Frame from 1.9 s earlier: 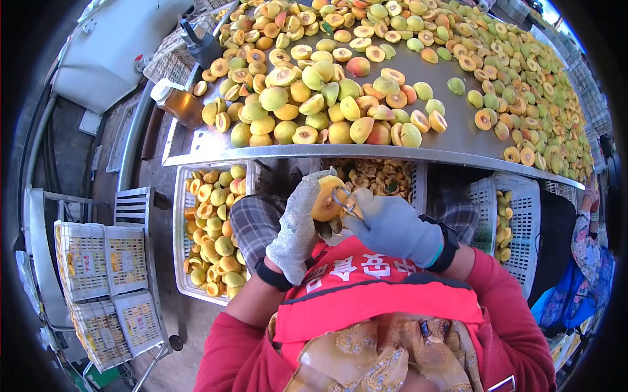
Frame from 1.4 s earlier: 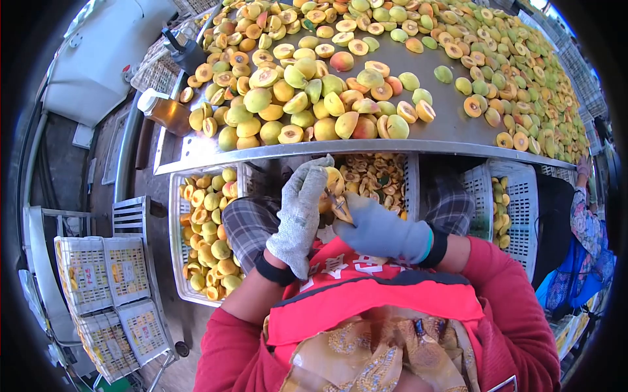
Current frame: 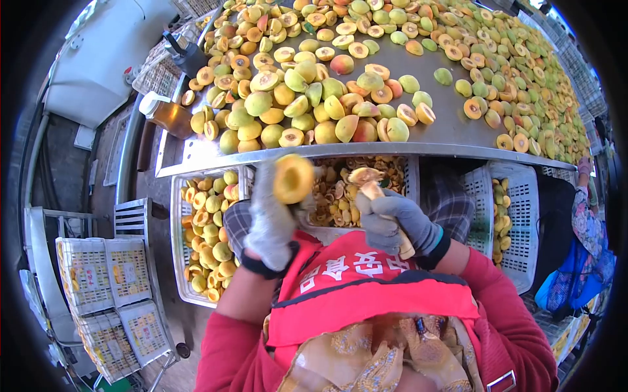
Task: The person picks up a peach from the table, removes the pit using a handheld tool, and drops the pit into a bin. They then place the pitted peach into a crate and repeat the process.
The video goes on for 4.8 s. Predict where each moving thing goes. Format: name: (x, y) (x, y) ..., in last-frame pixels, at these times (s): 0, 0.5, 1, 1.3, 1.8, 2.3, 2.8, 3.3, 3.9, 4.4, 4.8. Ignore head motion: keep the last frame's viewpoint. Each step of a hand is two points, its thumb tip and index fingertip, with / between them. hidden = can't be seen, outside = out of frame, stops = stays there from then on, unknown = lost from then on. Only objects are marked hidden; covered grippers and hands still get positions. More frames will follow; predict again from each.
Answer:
wooden-handled pitting tool: (385, 211) (395, 214) (402, 200) (380, 187) (356, 187) (350, 197) (345, 208) (356, 214) (396, 217) (409, 217) (395, 200)
yellow peach half: (291, 138) (291, 138) (302, 134) (342, 172) (327, 179) (332, 183) (336, 189) (336, 196) (198, 207) hidden hidden
yellow peach half: (346, 128) (346, 128) (346, 128) (346, 128) (346, 128) (346, 128) (346, 128) (346, 128) (346, 128) (351, 122) (327, 149)
left hand: (260, 165)/(289, 161) (260, 151)/(244, 141) (319, 149)/(300, 119) (356, 199)/(345, 150) (303, 176)/(327, 148) (319, 171)/(336, 154) (335, 169)/(347, 167) (344, 172)/(356, 174) (208, 206)/(203, 201) (359, 130)/(343, 109) (323, 146)/(325, 132)
right hand: (373, 203)/(374, 213) (392, 188)/(384, 215) (396, 180)/(392, 200) (364, 171)/(355, 170) (347, 206)/(358, 189) (341, 215)/(350, 197) (340, 225)/(344, 207) (344, 230)/(343, 234) (385, 198)/(383, 220) (407, 191)/(394, 216) (384, 185)/(380, 204)

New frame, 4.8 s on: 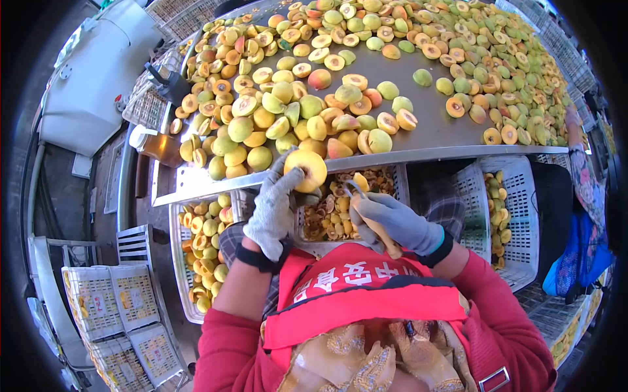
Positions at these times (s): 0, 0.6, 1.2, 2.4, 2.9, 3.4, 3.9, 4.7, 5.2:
wooden-handled pitting tool: (371, 218) (334, 207) (327, 219) (323, 215) (329, 236) (330, 223) (341, 243) (338, 241) (340, 248)
yellow peach half: (305, 171) (310, 200) (304, 203) (308, 212) (320, 216) (308, 200) (315, 218) (324, 217) (324, 224)
left hand: (298, 170)/(301, 154) (282, 190)/(303, 178) (299, 216)/(289, 178) (275, 198)/(306, 185) (313, 206)/(318, 198) (321, 192)/(317, 178) (325, 216)/(335, 199) (339, 217)/(346, 207) (330, 221)/(345, 203)
right hand: (358, 204)/(358, 222) (326, 224)/(338, 220) (316, 233)/(318, 239) (320, 235)/(335, 213) (332, 246)/(344, 228) (318, 240)/(325, 233) (328, 253)/(336, 262) (330, 257)/(338, 260) (332, 258)/(337, 260)

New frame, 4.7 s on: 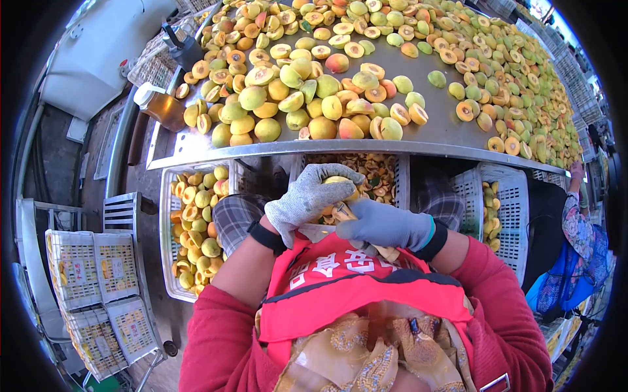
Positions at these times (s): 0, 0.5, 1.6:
left hand: (354, 191)/(359, 183) (348, 192)/(362, 177) (316, 161)/(347, 161)

